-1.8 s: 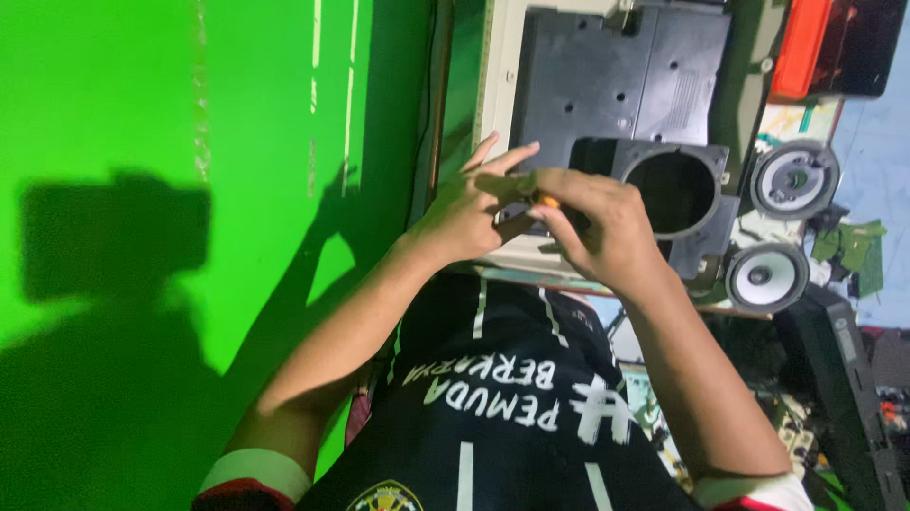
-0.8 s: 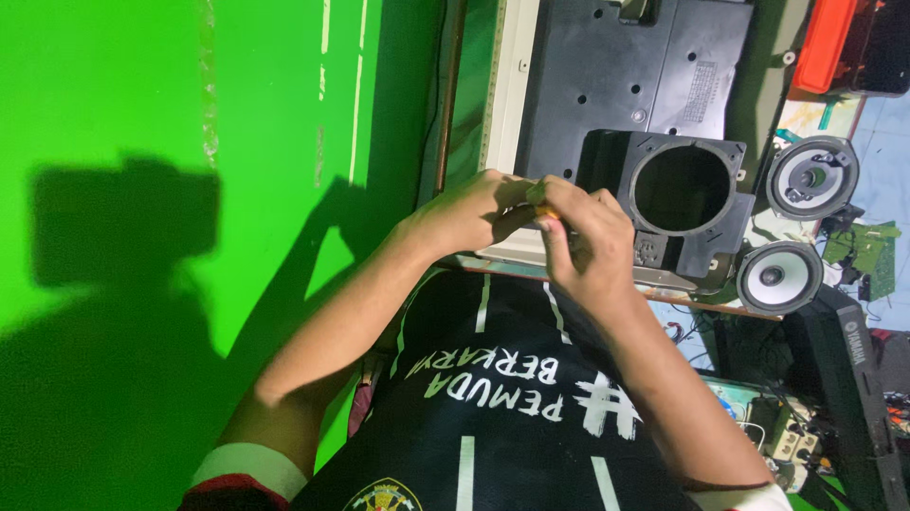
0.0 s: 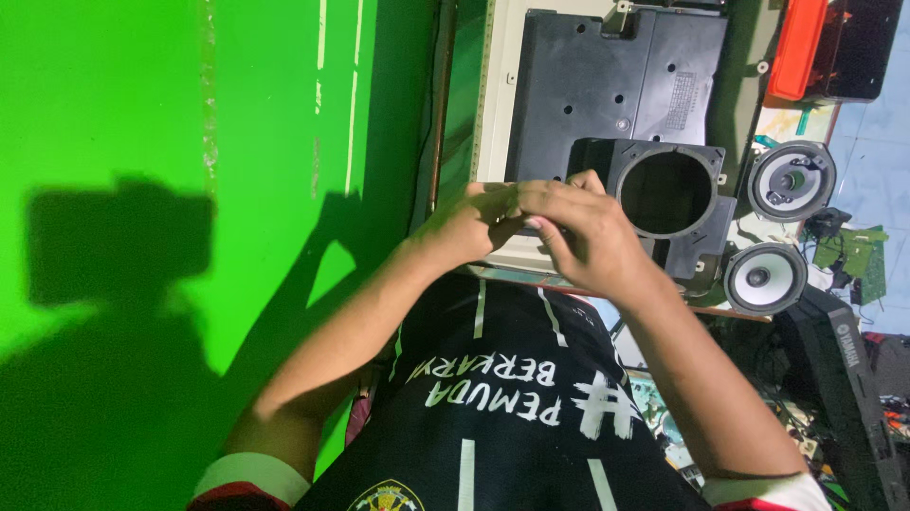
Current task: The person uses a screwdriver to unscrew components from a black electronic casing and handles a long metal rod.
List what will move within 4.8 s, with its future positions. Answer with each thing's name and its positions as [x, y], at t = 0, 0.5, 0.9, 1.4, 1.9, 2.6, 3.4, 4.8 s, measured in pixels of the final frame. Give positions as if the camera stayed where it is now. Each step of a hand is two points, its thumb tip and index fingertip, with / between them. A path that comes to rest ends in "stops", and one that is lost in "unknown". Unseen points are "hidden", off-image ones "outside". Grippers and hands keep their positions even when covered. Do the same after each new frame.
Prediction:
left hand: [533, 220]/[532, 213] [529, 225]/[533, 218] [534, 221]/[537, 206] [522, 233]/[520, 230] [531, 224]/[528, 217] [518, 223]/[519, 220] [518, 228]/[522, 226] [517, 231]/[515, 227]
right hand: [533, 220]/[521, 207] [536, 235]/[509, 204] [528, 231]/[512, 212] [519, 235]/[512, 207] [531, 233]/[510, 210] [534, 236]/[506, 201] [518, 234]/[517, 207] [523, 234]/[519, 206]

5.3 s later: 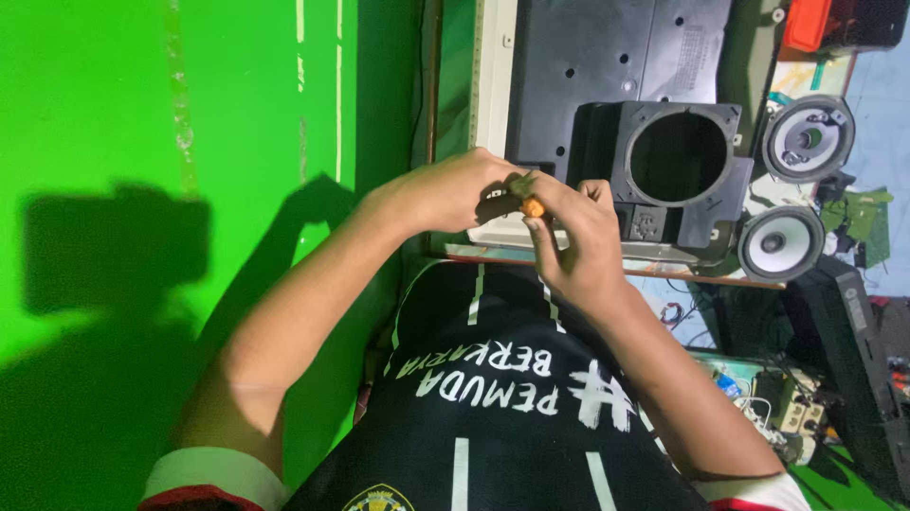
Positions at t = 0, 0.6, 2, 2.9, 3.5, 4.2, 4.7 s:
long screwdriver with orange and black handle: [529, 204] [494, 118] [774, 149] outside outside outside outside
left hand: [508, 208]/[537, 195] [516, 126]/[524, 103] [725, 213]/[704, 234] outside outside outside outside
right hand: [528, 214]/[526, 185] [526, 181]/[519, 159] outside/[862, 281] outside outside outside outside

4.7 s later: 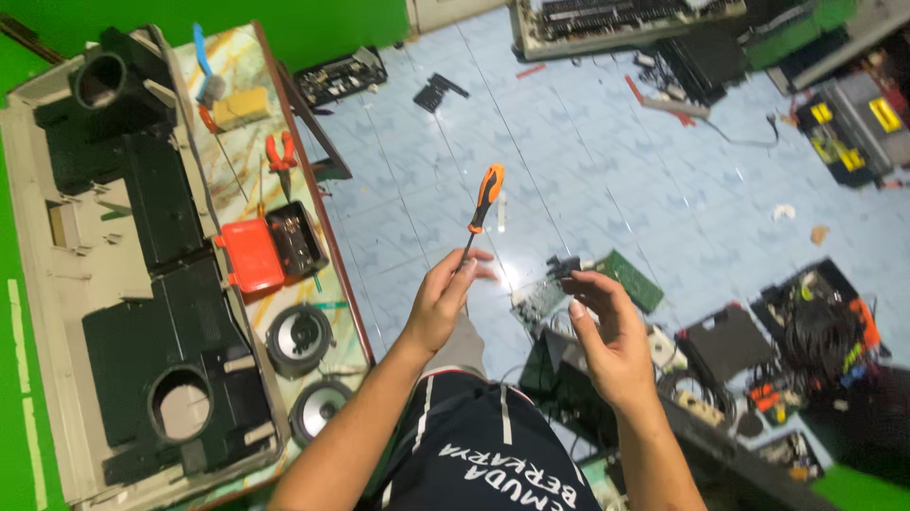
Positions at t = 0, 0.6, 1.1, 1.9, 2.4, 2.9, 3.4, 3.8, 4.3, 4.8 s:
long screwdriver with orange and black handle: [475, 229] [353, 68] [294, 50] [214, 253] [231, 263] [272, 257] [279, 252] [278, 252] [278, 249] [253, 230]
left hand: [472, 266]/[489, 260] [386, 112]/[378, 100] [322, 59]/[325, 63] [248, 227]/[266, 242] [249, 252]/[263, 248] [290, 248]/[294, 252] [293, 246]/[308, 245] [291, 248]/[303, 248] [289, 246]/[302, 245] [256, 234]/[283, 222]
right hand: [573, 308]/[576, 276] [455, 99]/[485, 107] [360, 12]/[344, 2] [243, 133]/[230, 139] [247, 187]/[235, 191] [295, 224]/[287, 234] [298, 239]/[296, 247] [304, 242]/[304, 245] [300, 241]/[298, 245] [263, 214]/[263, 221]

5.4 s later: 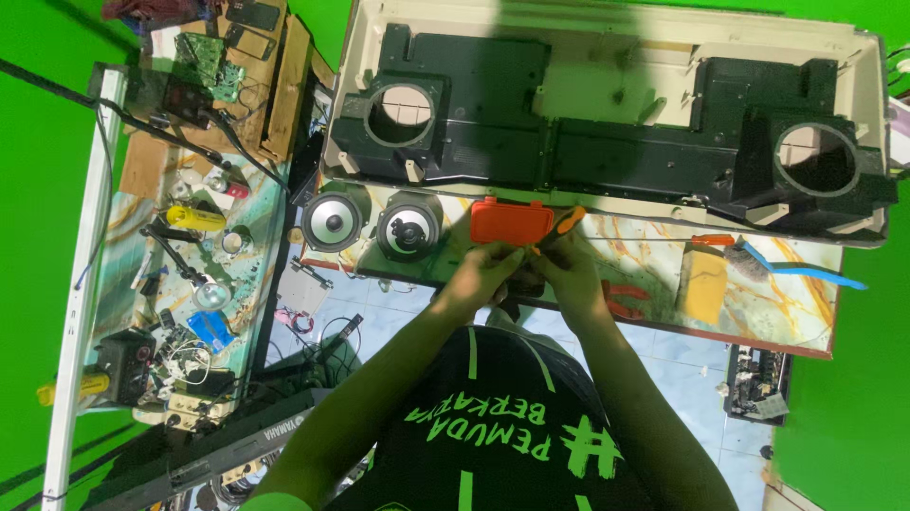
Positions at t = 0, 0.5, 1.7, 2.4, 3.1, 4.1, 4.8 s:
long screwdriver with orange and black handle: [540, 244] [540, 241] [612, 209] [569, 270] [366, 320] [249, 192] [227, 110]
left hand: [518, 255]/[528, 255] [519, 251]/[524, 250] [507, 234]/[513, 231] [388, 254]/[402, 264] [229, 373]/[230, 366] [85, 265]/[90, 256] [114, 47]/[126, 41]
right hand: [537, 257]/[532, 244] [536, 259]/[527, 242] [534, 240]/[535, 243] [460, 260]/[440, 252] [277, 325]/[272, 320] [164, 191]/[162, 188] [181, 42]/[186, 40]

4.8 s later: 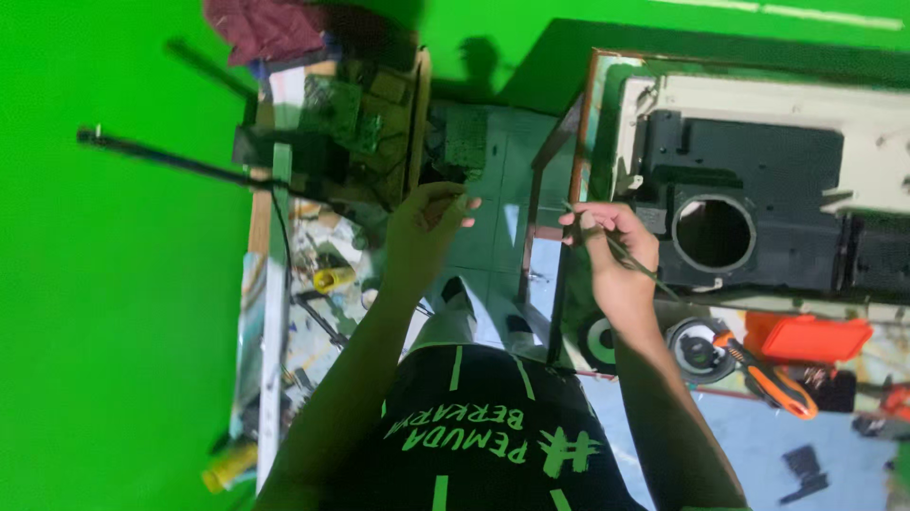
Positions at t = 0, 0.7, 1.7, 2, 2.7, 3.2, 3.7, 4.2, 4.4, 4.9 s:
long screwdriver with orange and black handle: [704, 324] [672, 298] [785, 245] [787, 213] [743, 199] [740, 200] [729, 203] [731, 191] [735, 185] [731, 179]
small metal screw: hidden hidden hidden hidden [785, 76] [771, 98] [770, 99] [777, 93] [782, 90] [784, 83]
left hand: [457, 205]/[458, 192] [443, 125]/[442, 143] [678, 46]/[684, 45] [735, 34]/[741, 38] [786, 65]/[782, 83] [772, 84]/[772, 104] [766, 84]/[774, 106] [758, 85]/[782, 100] [762, 80]/[784, 97] [768, 72]/[797, 87]
right hand: [584, 218]/[575, 209] [603, 175]/[598, 160] [768, 114]/[773, 109] [796, 101]/[797, 102] [787, 109]/[791, 118] [776, 104]/[772, 111] [770, 108]/[766, 114] [780, 98]/[778, 106] [785, 93]/[784, 102] [784, 89]/[776, 98]

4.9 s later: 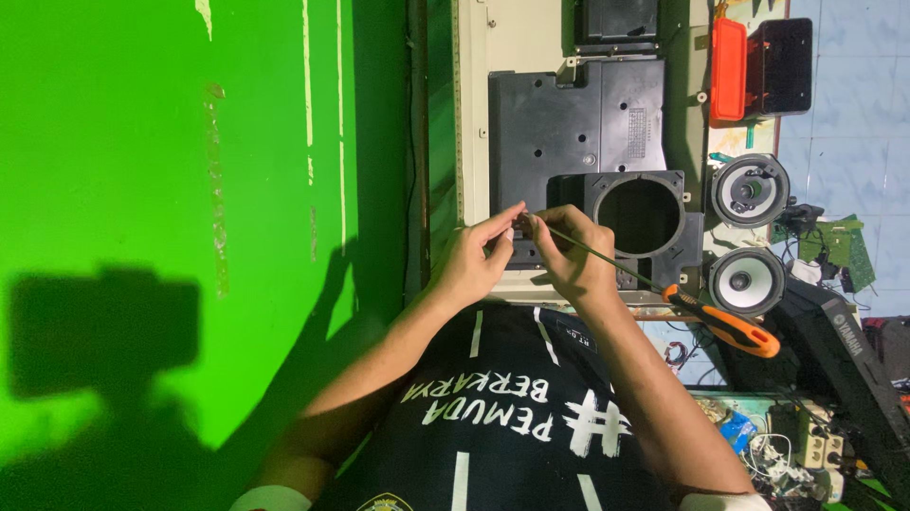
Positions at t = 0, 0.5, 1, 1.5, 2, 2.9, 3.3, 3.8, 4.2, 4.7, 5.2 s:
long screwdriver with orange and black handle: [658, 288] [658, 283] [658, 279] [601, 229] [556, 176] [570, 155] [557, 160] [548, 182] [544, 188] [540, 171] [529, 170]
left hand: [512, 232]/[523, 200] [512, 228]/[520, 191] [503, 223]/[502, 194] [553, 245]/[564, 221] [527, 195]/[533, 181] [476, 202]/[482, 160] stops
right hand: [534, 221]/[535, 219] [540, 218]/[542, 214] [537, 219]/[545, 218] [524, 224]/[539, 216] [526, 214]/[524, 200] [507, 181]/[512, 172] [507, 182]/[507, 171] [505, 186]/[506, 176] [508, 187]/[508, 180] [503, 184]/[502, 174] [500, 183]/[498, 172]

